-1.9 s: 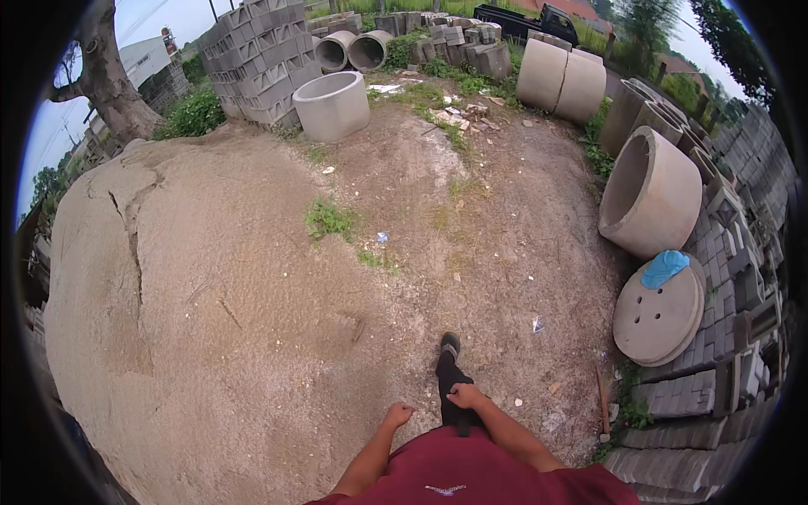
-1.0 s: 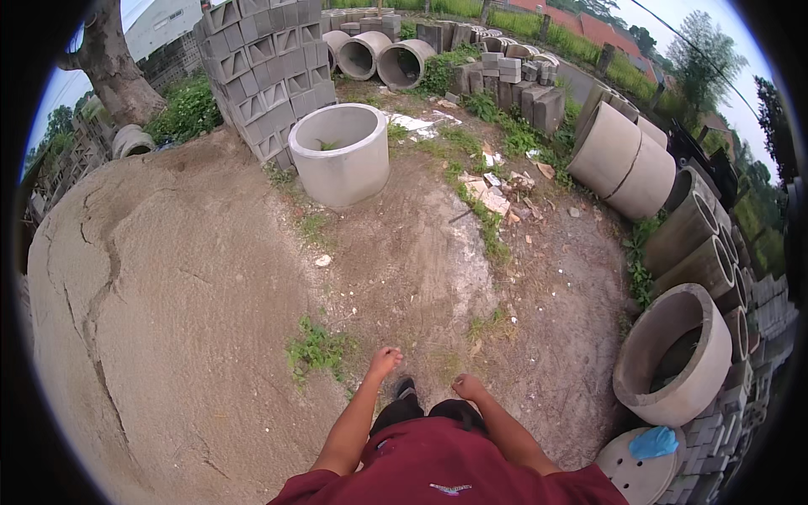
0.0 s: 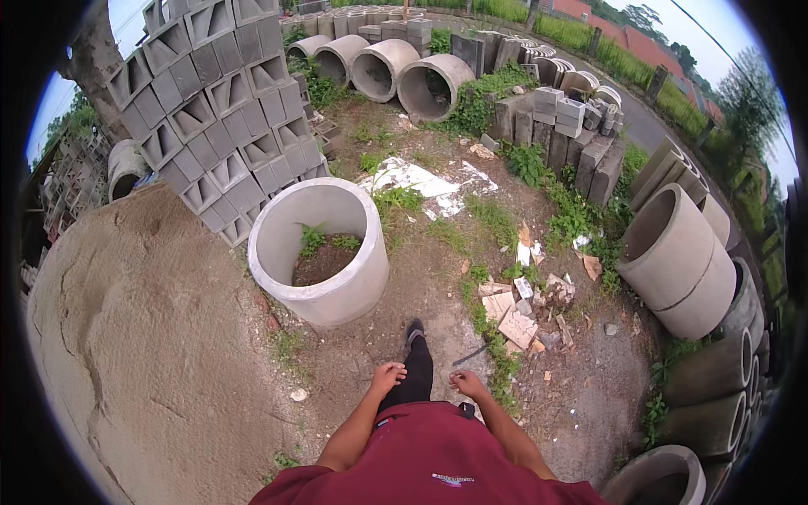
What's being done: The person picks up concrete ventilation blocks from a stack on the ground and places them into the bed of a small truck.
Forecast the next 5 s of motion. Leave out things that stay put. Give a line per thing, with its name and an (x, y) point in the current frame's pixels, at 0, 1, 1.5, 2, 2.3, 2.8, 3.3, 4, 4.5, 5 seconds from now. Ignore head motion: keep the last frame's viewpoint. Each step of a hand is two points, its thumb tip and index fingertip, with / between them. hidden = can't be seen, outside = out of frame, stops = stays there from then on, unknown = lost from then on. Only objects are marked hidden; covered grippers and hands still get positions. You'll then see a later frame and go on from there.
square grey concrete ventilation block: hidden (326, 129) (326, 129) (326, 129) (326, 129) (326, 129) (326, 129) (327, 135) (329, 131) (318, 92)
left hand: (396, 359)/(400, 360) (382, 165)/(384, 167) (376, 121)/(377, 125) (355, 101)/(356, 104) (346, 86)/(347, 89) (327, 89)/(329, 91) (326, 99)/(326, 101) (333, 134)/(332, 144) (337, 132)/(333, 141) (330, 91)/(327, 98)
right hand: (449, 372)/(449, 374) (426, 152)/(428, 155) (403, 115)/(405, 116) (371, 88)/(372, 89) (358, 76)/(358, 77) (335, 77)/(332, 78) (328, 89)/(324, 92) (328, 132)/(321, 135) (329, 128)/(325, 131) (316, 88)/(308, 95)

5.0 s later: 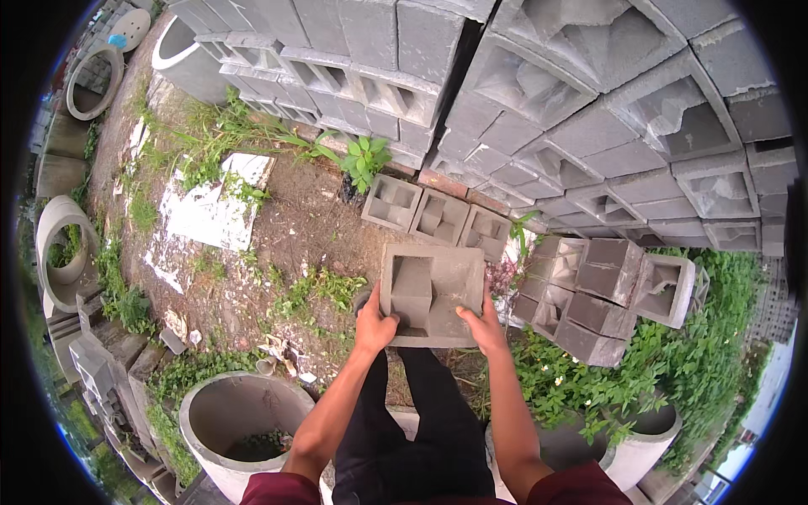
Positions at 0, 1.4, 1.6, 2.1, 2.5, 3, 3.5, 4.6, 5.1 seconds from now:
square grey concrete ventilation block: (432, 295) (66, 242) (57, 208) (64, 129) (86, 66) (107, 23) hidden hidden hidden
left hand: (392, 318)/(378, 283) (61, 275)/(69, 270) (50, 238)/(57, 235) (54, 148)/(60, 148) (74, 81)/(79, 82) unknown
right hand: (458, 310)/(478, 281) (70, 227)/(78, 202) (61, 192)/(71, 169) (70, 119)/(80, 106) (92, 58)/(102, 50) (113, 16)/(121, 10) unknown

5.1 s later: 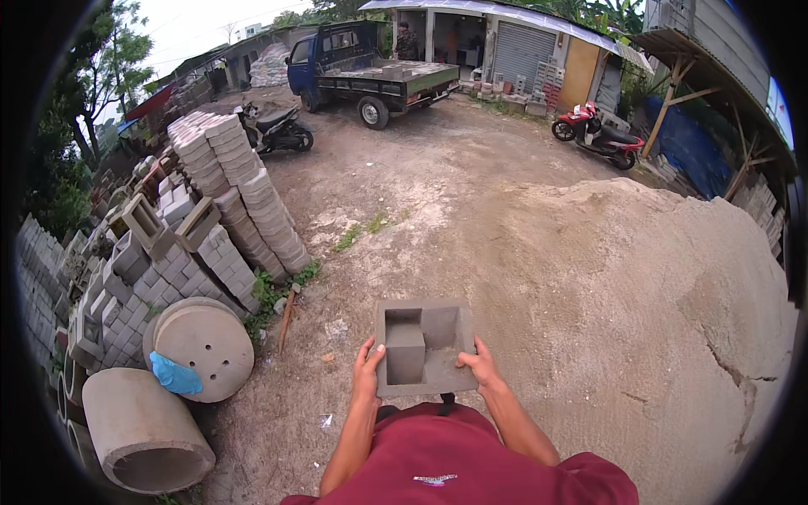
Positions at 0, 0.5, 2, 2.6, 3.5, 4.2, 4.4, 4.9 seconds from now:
square grey concrete ventilation block: (425, 346) (417, 215) (456, 102) (464, 90) (473, 79) (472, 69) (471, 66) (464, 62)
left hand: (380, 348)/(378, 338) (390, 206)/(388, 206) (445, 97)/(443, 100) (455, 86)/(453, 89) (466, 76)/(464, 78) (466, 67)/(464, 68) (467, 64)/(464, 65) (463, 60)/(458, 62)
right hand: (457, 362)/(460, 334) (439, 226)/(444, 215) (466, 105)/(468, 105) (472, 92)/(473, 92) (479, 81)/(480, 81) (478, 70)/(478, 70) (477, 68)/(477, 68) (469, 63)/(467, 62)

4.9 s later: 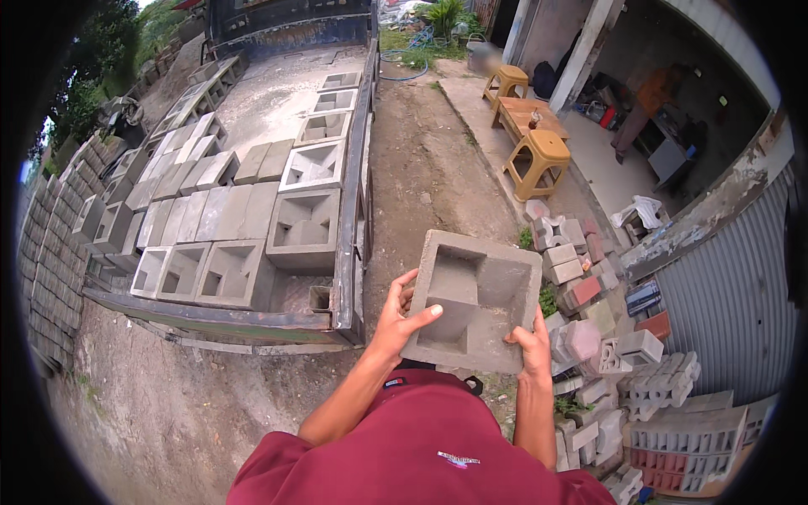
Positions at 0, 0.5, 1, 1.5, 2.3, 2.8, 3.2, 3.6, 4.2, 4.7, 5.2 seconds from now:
square grey concrete ventilation block: (473, 302) (461, 170) (394, 104) (310, 90) (247, 134) (250, 142) (253, 145) (251, 147) (253, 143) (253, 146) (274, 129)
left hand: (439, 310)/(417, 273) (440, 185)/(415, 169) (391, 118)/(360, 118) (305, 114)/(282, 122) (250, 152)/(221, 156) (256, 154)/(231, 146) (236, 169)/(219, 162) (232, 176)/(213, 170) (261, 155)/(238, 142) (253, 152)/(234, 154) (274, 161)/(258, 162)
right hand: (510, 336)/(521, 295) (494, 179)/(490, 164) (416, 96)/(405, 99) (330, 71)/(308, 66) (262, 132)/(237, 126) (267, 141)/(241, 139) (271, 142)/(244, 140) (269, 141)/(242, 140) (268, 145)/(242, 142) (267, 143)/(242, 141) (287, 126)/(263, 122)

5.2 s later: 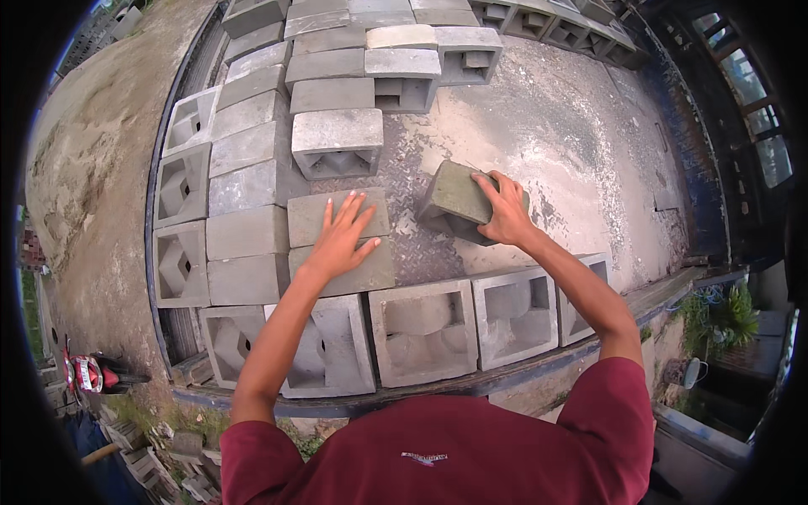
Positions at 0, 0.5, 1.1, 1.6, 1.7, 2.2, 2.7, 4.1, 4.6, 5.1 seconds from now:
square grey concrete ventilation block: (467, 202) (508, 208) (469, 224) (444, 236) (445, 237) (447, 232) (454, 134) (420, 109) (422, 104) (423, 102)
left hand: (377, 241)/(373, 207) (427, 230)/(413, 206) (398, 226)/(389, 207) (427, 257)/(423, 192) (425, 259)/(425, 196) (424, 254)/(423, 198) (433, 158)/(436, 108) (397, 134)/(389, 86) (392, 124)/(396, 71) (413, 118)/(399, 74)
right hand: (483, 224)/(476, 174) (518, 238)/(555, 185) (483, 238)/(481, 183) (458, 252)/(443, 209) (456, 254)/(440, 211) (462, 256)/(456, 199) (472, 162)/(467, 111) (448, 106)/(451, 121) (453, 100)/(450, 112) (449, 103)/(446, 113)

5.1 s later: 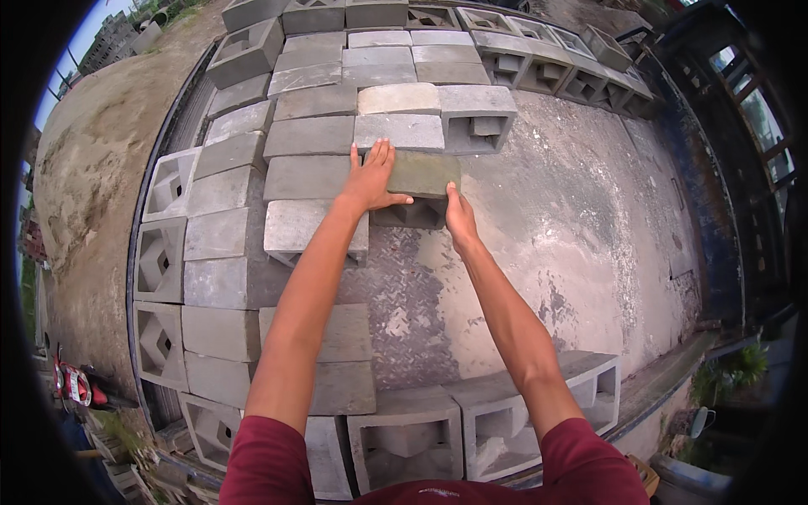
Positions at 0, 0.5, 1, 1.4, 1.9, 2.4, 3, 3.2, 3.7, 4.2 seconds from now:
left hand: (406, 203)/(392, 146) (403, 198)/(399, 149) (371, 243)/(356, 211) (290, 411)/(268, 384) outside/(215, 495) (189, 484)/(183, 478) (120, 394)/(112, 387) (113, 356)/(108, 351) (101, 278)/(101, 275) (99, 176)/(101, 176)
right hand: (450, 184)/(447, 192) (450, 175)/(449, 181) (432, 211)/(443, 204) (389, 379)/(399, 377) (241, 498)/(245, 497) (167, 463)/(171, 463) (117, 354)/(122, 352) (110, 325)/(114, 322) (103, 257)/(106, 255) (110, 163)/(112, 160)

